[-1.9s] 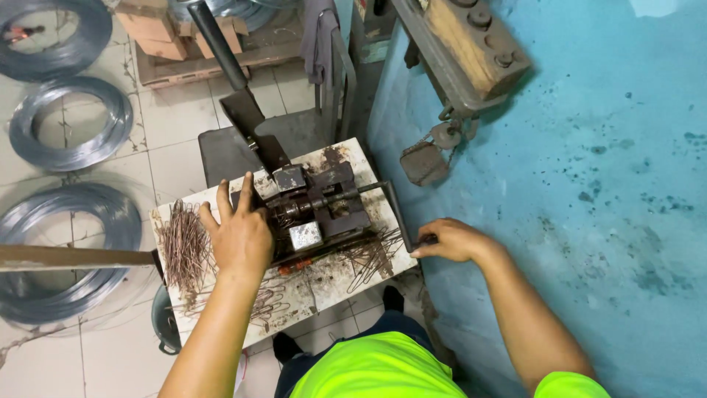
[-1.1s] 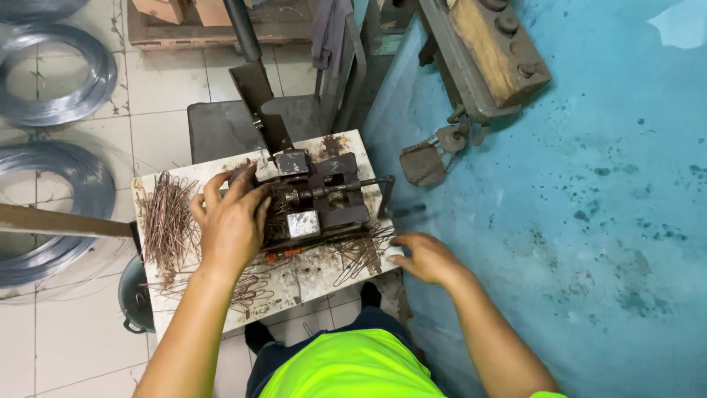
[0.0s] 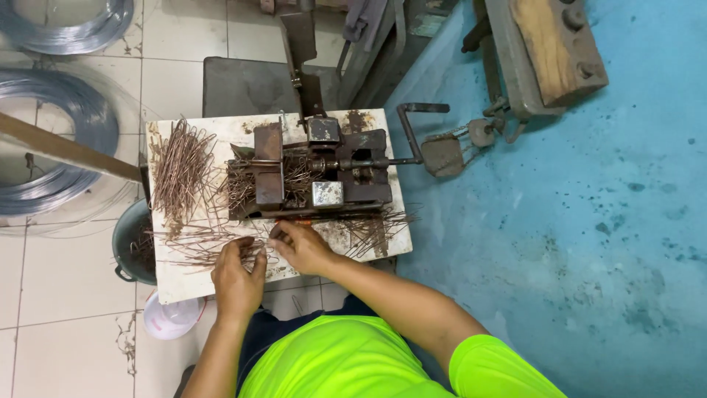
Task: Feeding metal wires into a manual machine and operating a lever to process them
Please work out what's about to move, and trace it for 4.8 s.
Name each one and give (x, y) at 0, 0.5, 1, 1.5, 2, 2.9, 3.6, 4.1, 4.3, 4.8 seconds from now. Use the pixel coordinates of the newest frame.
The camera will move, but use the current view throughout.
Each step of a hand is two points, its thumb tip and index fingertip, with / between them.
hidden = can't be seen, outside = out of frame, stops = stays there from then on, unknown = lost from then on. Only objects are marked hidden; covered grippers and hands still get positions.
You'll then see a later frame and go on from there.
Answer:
black-handled clamp lever: (302, 20) (302, 20) (302, 20) (302, 20) (302, 20) (302, 20) (302, 20) (302, 20) (306, 14) (339, 170)
metal hand crank: (410, 134) (410, 134) (410, 134) (410, 134) (410, 134) (417, 195) (395, 176) (395, 190) (410, 206) (405, 126)
bent copper-colored wire: (261, 243) (296, 268) (324, 243) (320, 170) (312, 163) (296, 161) (295, 164) (280, 163) (274, 163) (274, 163)
left hand: (260, 253)/(251, 242) (291, 281)/(293, 266) (305, 254)/(316, 252) (269, 183)/(270, 167) (305, 192)/(298, 164) (297, 192)/(291, 169) (294, 192)/(306, 140) (312, 73)/(287, 26) outside (391, 218)/(366, 228)
right hand: (275, 244)/(275, 239) (301, 273)/(307, 275) (368, 233)/(363, 219) (373, 176)/(371, 171) (342, 166)/(340, 162) (409, 194)/(417, 194) (397, 194)/(401, 191) (394, 240)/(396, 209) (426, 258)/(418, 233) (425, 87)/(429, 66)

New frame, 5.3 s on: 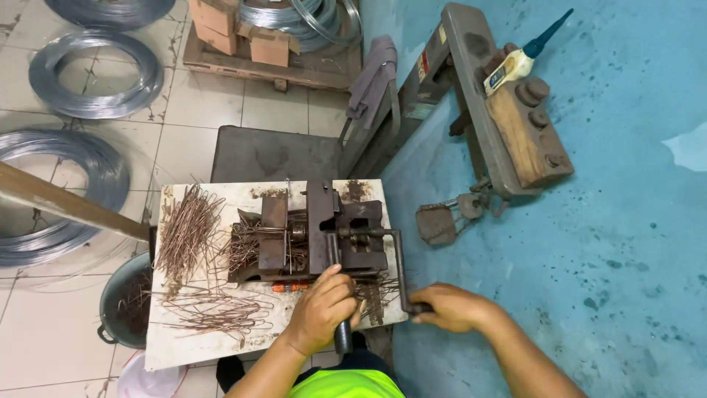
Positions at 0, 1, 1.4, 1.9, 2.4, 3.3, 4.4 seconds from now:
black-handled clamp lever: (335, 261) (336, 258) (337, 258) (335, 252) (336, 256) (322, 130) (318, 104)
metal hand crank: (400, 271) (404, 193) (403, 260) (389, 237) (392, 200) (443, 279) (401, 254)
left hand: (363, 303)/(350, 309) (363, 300)/(351, 310) (364, 295)/(349, 307) (362, 292)/(349, 305) (364, 295)/(350, 309) (344, 135)/(320, 118) (295, 230)/(304, 221)
right hand: (414, 321)/(410, 306) (420, 171)/(425, 158) (424, 327)/(434, 314) (389, 262)/(399, 259) (395, 180)/(398, 171) (421, 306)/(435, 312) (369, 309)/(372, 296)

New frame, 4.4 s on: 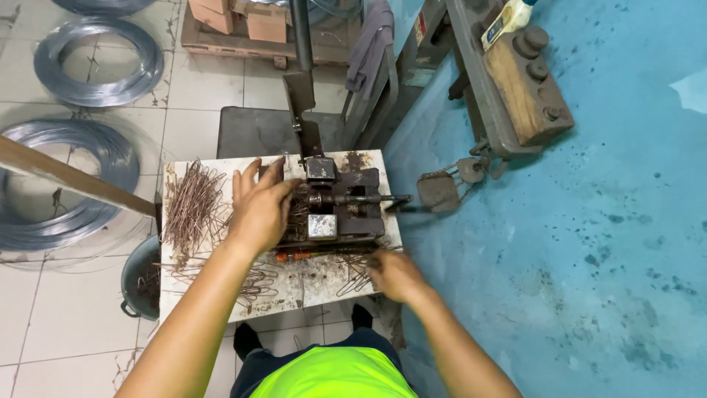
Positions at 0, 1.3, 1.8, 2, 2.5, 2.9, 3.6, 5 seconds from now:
bent copper-colored wire: hidden (256, 277) (316, 253) (296, 241) (304, 232) (298, 195) (283, 196) (285, 197)
left hand: (289, 197)/(298, 188) (243, 289)/(249, 281) (319, 267)/(315, 263) (295, 234)/(292, 242) (291, 221)/(285, 227) (288, 216)/(276, 194) (283, 210)/(293, 207) (295, 221)/(293, 176)
right hand: (369, 275)/(372, 263) (288, 282)/(289, 278) (330, 260)/(327, 243) (340, 277)/(336, 269) (344, 243)/(340, 237) (335, 194)/(333, 191) (292, 248)/(296, 244) (381, 261)/(391, 235)

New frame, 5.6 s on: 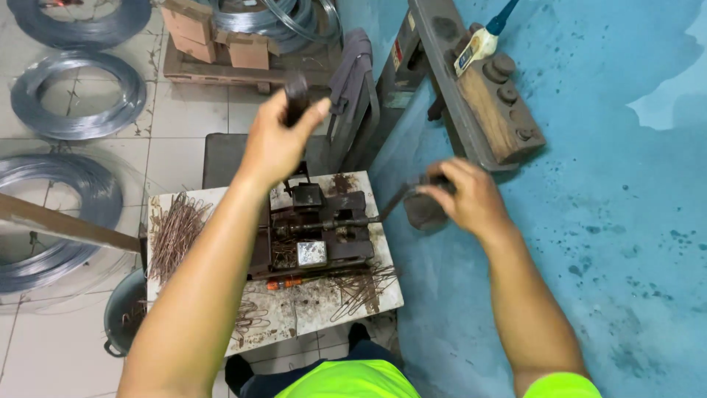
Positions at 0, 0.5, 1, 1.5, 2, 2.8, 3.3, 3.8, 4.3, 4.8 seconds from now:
black-handled clamp lever: (295, 127) (321, 251) (321, 250) (321, 250) (319, 248) (319, 238) (292, 115) (283, 104) stops
metal hand crank: (394, 201) (371, 242) (362, 197) (367, 181) (354, 195) (362, 223) (417, 255) (407, 243) (388, 234) (352, 217)
left hand: (326, 105)/(316, 89) (348, 294)/(340, 295) (354, 297)/(338, 300) (350, 291)/(338, 300) (349, 292)/(340, 295) (356, 278)/(339, 282) (309, 120)/(284, 90) (281, 212)/(280, 203) (280, 227)/(286, 219) (224, 323)/(218, 298)
right hand: (419, 194)/(430, 174) (392, 285)/(385, 276) (372, 178)/(372, 173) (408, 161)/(414, 149) (434, 222)/(429, 209) (410, 269)/(428, 292) (412, 272)/(423, 291) (403, 270)/(413, 289) (392, 277)/(399, 270) (257, 308)/(249, 290)

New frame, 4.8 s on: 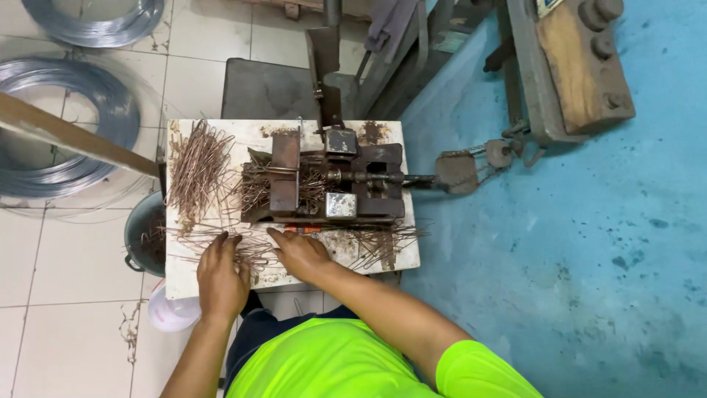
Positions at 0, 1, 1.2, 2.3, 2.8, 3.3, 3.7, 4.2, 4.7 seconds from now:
metal hand crank: (422, 181) (422, 181) (422, 181) (422, 181) (422, 181) (422, 181) (422, 181) (435, 204) (430, 148)
bent copper-colored wire: hidden (295, 245) (314, 239) (326, 229) (314, 173) (311, 172) (305, 169) (305, 173) (306, 175)
left hand: (242, 262)/(237, 238) (282, 269)/(266, 244) (278, 262)/(265, 235) (308, 217)/(307, 217) (269, 188)/(263, 173) (309, 207)/(303, 176) (302, 186)/(304, 187) (294, 192)/(301, 179) (293, 199)/(319, 154)
right hand: (275, 252)/(268, 233) (316, 256)/(320, 249) (341, 242)/(341, 235) (360, 245)/(359, 240) (362, 178)/(361, 174) (340, 176)/(341, 174) (306, 222)/(309, 220) (414, 207)/(418, 200) (416, 189)/(419, 141)

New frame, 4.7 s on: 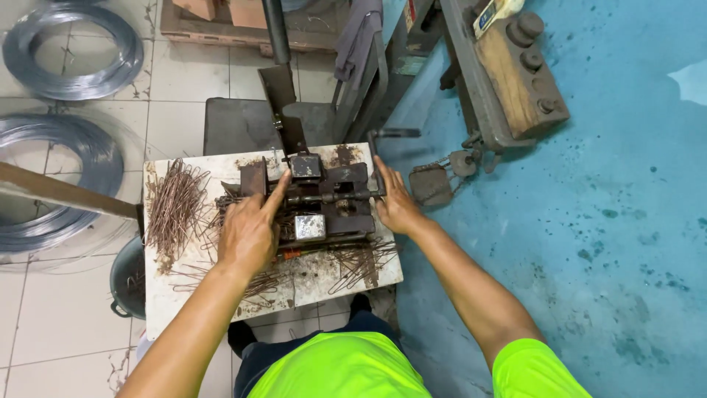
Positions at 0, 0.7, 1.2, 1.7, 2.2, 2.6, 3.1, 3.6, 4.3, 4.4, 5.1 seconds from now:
black-handled clamp lever: (279, 60) (279, 53) (312, 218) (317, 223) (317, 222) (317, 222) (316, 224) (313, 211) (283, 61) stops
metal hand crank: (376, 164) (408, 249) (376, 163) (387, 177) (378, 206) (375, 226) (373, 229) (396, 237) (401, 234) (401, 231) (395, 230)
bent copper-colored wire: (271, 200) (259, 199) (251, 199) (251, 199) (251, 199) (251, 199) (251, 199) (251, 199) hidden hidden hidden
left hand: (261, 225)/(281, 180) (304, 2)/outside (348, 271)/(330, 275) (348, 274)/(333, 281) (348, 273)/(335, 278) (349, 274)/(337, 279) (350, 274)/(338, 277) (355, 225)/(339, 231) (289, 138)/(274, 96) (286, 176)/(290, 170) (273, 197)/(283, 193)
right hand: (384, 204)/(380, 159) (414, 281)/(405, 265) (379, 137)/(381, 123) (438, 187)/(433, 173) (436, 254)/(431, 245) (402, 282)/(414, 277) (395, 277)/(394, 264) (415, 254)/(440, 264) (396, 259)/(406, 259) stops

